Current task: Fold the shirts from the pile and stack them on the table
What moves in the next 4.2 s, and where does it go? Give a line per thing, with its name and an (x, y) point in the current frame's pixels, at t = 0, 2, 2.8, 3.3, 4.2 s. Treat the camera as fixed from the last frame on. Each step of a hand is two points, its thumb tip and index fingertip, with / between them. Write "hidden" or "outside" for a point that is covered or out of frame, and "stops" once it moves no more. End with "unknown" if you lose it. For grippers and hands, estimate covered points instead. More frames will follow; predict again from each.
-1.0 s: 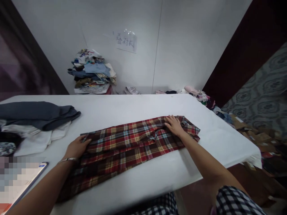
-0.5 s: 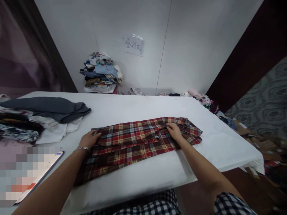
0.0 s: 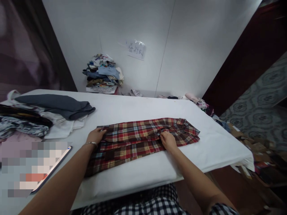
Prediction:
red plaid shirt: (140, 141) (171, 135) (164, 135) (142, 142) (148, 139)
right hand: (161, 136)/(160, 139) (159, 133)/(156, 132) (158, 134)/(154, 132) (148, 136)/(144, 131) (126, 151)/(124, 143)

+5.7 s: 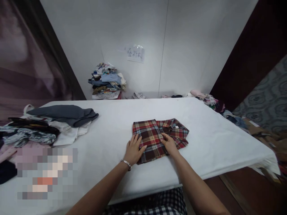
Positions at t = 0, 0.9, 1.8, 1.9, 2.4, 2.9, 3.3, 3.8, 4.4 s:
red plaid shirt: (157, 138) (157, 140) (154, 111) (150, 118) (145, 157) (147, 155) (146, 158) stops
left hand: (145, 146)/(142, 137) (149, 125)/(146, 119) (136, 109)/(132, 96) (129, 126)/(126, 110) (120, 165)/(123, 150) (129, 149)/(129, 141) (129, 156)/(131, 154) (129, 147)/(130, 150) (127, 151)/(123, 145)
right hand: (160, 139)/(160, 133) (171, 153)/(169, 153) (176, 120)/(175, 115) (173, 129)/(173, 125) (172, 163)/(166, 151) (165, 143)/(165, 133) (165, 151)/(164, 141) (162, 145)/(162, 138) (162, 149)/(162, 140)

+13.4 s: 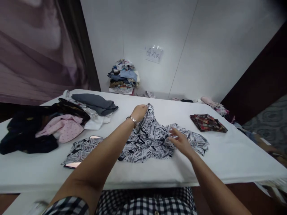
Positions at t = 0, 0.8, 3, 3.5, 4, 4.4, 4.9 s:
black and white printed shirt: (146, 141) (150, 145) (156, 135) (155, 148) (158, 145) stops
right hand: (170, 139)/(170, 129) (174, 127)/(173, 128) (194, 136)/(195, 132) (192, 141)/(197, 135) (195, 142)/(202, 137) (196, 143)/(204, 138) (177, 126)/(179, 122)

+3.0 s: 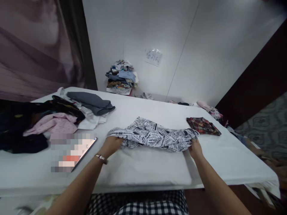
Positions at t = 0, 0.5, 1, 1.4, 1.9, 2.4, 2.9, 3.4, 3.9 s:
black and white printed shirt: (152, 136) (152, 149) (154, 147) (154, 146) (154, 148) (153, 143) (152, 144) (157, 141) (158, 139)
left hand: (124, 136)/(126, 139) (129, 125)/(130, 130) (157, 107)/(153, 106) (135, 131)/(133, 131) (142, 127)/(140, 122) (134, 110)/(132, 111) (135, 131)/(132, 129) (144, 138)/(142, 138) (144, 161)/(147, 160)
right hand: (190, 138)/(191, 134) (188, 143)/(192, 137) (190, 144)/(198, 139) (192, 145)/(199, 140) (173, 128)/(175, 124) (182, 116)/(181, 116) (184, 131)/(184, 127) (200, 142)/(198, 143) (204, 144)/(201, 145)

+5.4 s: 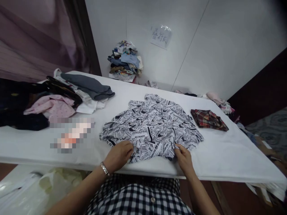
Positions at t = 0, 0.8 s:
black and white printed shirt: (152, 128) (147, 125)
left hand: (133, 150)/(133, 153) (131, 125)/(130, 129)
right hand: (175, 148)/(171, 147) (173, 133)/(171, 131)

